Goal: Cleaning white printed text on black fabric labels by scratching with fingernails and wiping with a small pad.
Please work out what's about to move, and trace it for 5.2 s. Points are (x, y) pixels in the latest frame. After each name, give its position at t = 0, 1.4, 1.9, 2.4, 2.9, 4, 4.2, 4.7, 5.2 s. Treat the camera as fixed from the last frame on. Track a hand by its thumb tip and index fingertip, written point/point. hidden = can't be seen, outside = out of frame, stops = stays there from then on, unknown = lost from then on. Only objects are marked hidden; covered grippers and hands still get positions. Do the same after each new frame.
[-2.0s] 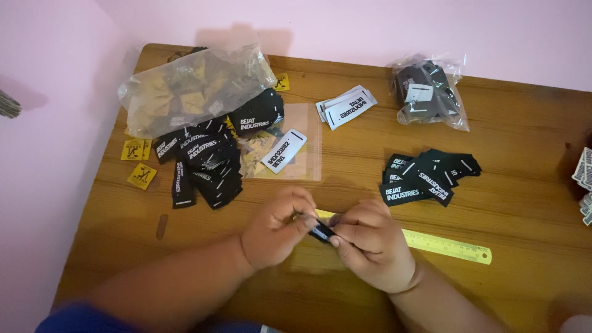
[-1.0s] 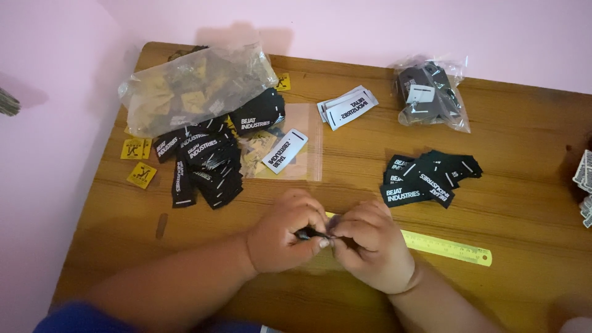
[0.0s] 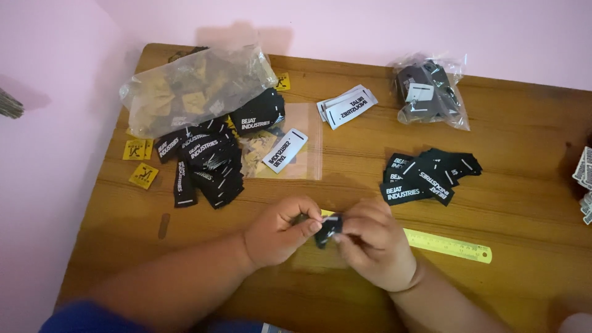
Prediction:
black fabric label with white text: (327, 228) (447, 173) stops
black fabric label with white text: (285, 150) (286, 153) (301, 180) (340, 201) (330, 208) (317, 216) (315, 226) (316, 228) (321, 223)
left hand: (317, 224)/(320, 223) (275, 170)/(280, 150) (290, 176)/(286, 187) (316, 216)/(323, 204) (314, 216)/(316, 171) (298, 200)/(292, 199) (312, 229)/(304, 223) (317, 280)/(319, 243) (331, 294)/(332, 236)
right hand: (333, 235)/(339, 233) (330, 227)/(331, 221) (331, 227)/(339, 205) (348, 217)/(354, 234) (334, 232)/(337, 234) (344, 219)/(344, 230) (339, 225)/(344, 228) (363, 207)/(354, 198) (358, 205)/(350, 202)

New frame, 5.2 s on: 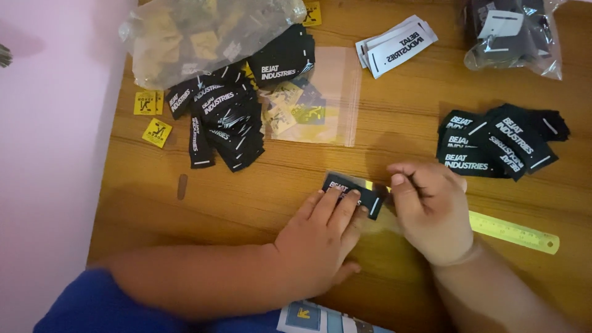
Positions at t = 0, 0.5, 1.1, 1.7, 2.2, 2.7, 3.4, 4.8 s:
black fabric label with white text: (352, 195) (350, 193) (351, 190) (350, 189) (352, 188) (351, 188) (353, 185) (367, 191)
left hand: (360, 271)/(364, 210) (363, 269)/(367, 206) (366, 267)/(372, 205) (364, 268)/(365, 214) (365, 268)/(371, 207) (365, 267)/(369, 209) (339, 184)/(340, 183) (350, 187)/(347, 191)
right hand: (400, 177)/(390, 172) (412, 172)/(392, 170) (428, 174)/(394, 171) (383, 186)/(372, 182) (387, 185)/(375, 181) (388, 185)/(376, 181) (371, 197)/(380, 181) (391, 194)/(393, 202)

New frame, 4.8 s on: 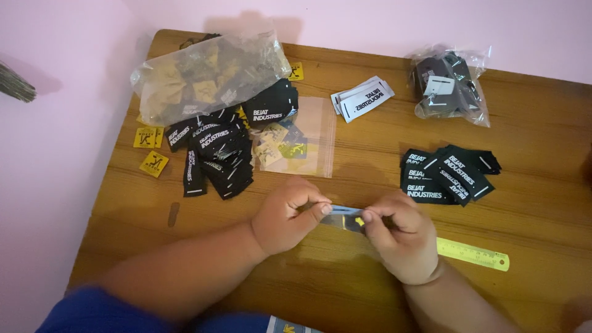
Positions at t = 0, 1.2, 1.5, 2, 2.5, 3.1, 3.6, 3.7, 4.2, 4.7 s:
black fabric label with white text: (344, 211) (332, 235) (339, 221) (334, 221) (343, 207) (331, 224) (332, 222) (334, 221) (339, 239) (326, 219)
left hand: (330, 207)/(328, 211) (335, 231)/(339, 226) (337, 227)/(333, 230) (331, 214)/(326, 222) (334, 222)/(337, 196) (340, 231)/(342, 223) (337, 224)/(335, 231) (337, 223)/(331, 227) (340, 232)/(337, 233) (317, 200)/(317, 201)
right hand: (363, 213)/(366, 220) (347, 233)/(344, 224) (355, 227)/(354, 223) (341, 226)/(343, 231) (352, 218)/(355, 230) (340, 229)/(344, 231) (337, 233)/(338, 228) (345, 228)/(345, 222) (342, 231)/(343, 231) (340, 227)/(346, 235)

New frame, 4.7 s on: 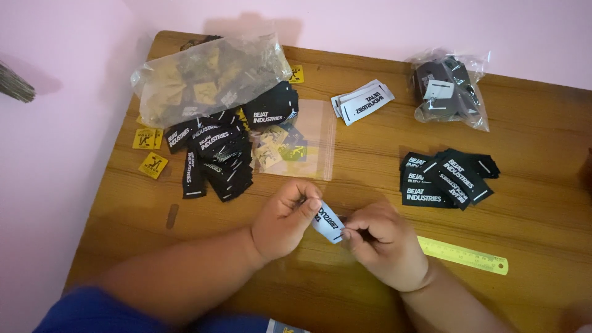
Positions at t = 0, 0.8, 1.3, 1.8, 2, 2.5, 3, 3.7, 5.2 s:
black fabric label with white text: (327, 222) (340, 225) (331, 247) (336, 242) (333, 237) (331, 226) (342, 220) (336, 241) (340, 232)
left hand: (317, 203)/(317, 203) (332, 221)/(331, 228) (338, 235)/(338, 230) (336, 242)/(339, 228) (336, 228)/(332, 233) (335, 237)/(337, 224) (326, 209)/(327, 211) (334, 251)/(335, 226) (339, 233)/(344, 236)
right hand: (340, 230)/(347, 238) (342, 231)/(342, 228) (339, 232)/(342, 219) (341, 232)/(341, 236) (341, 232)/(344, 237) (341, 233)/(340, 234) (359, 222)/(356, 217) (346, 229)/(344, 236) (342, 236)/(344, 233)

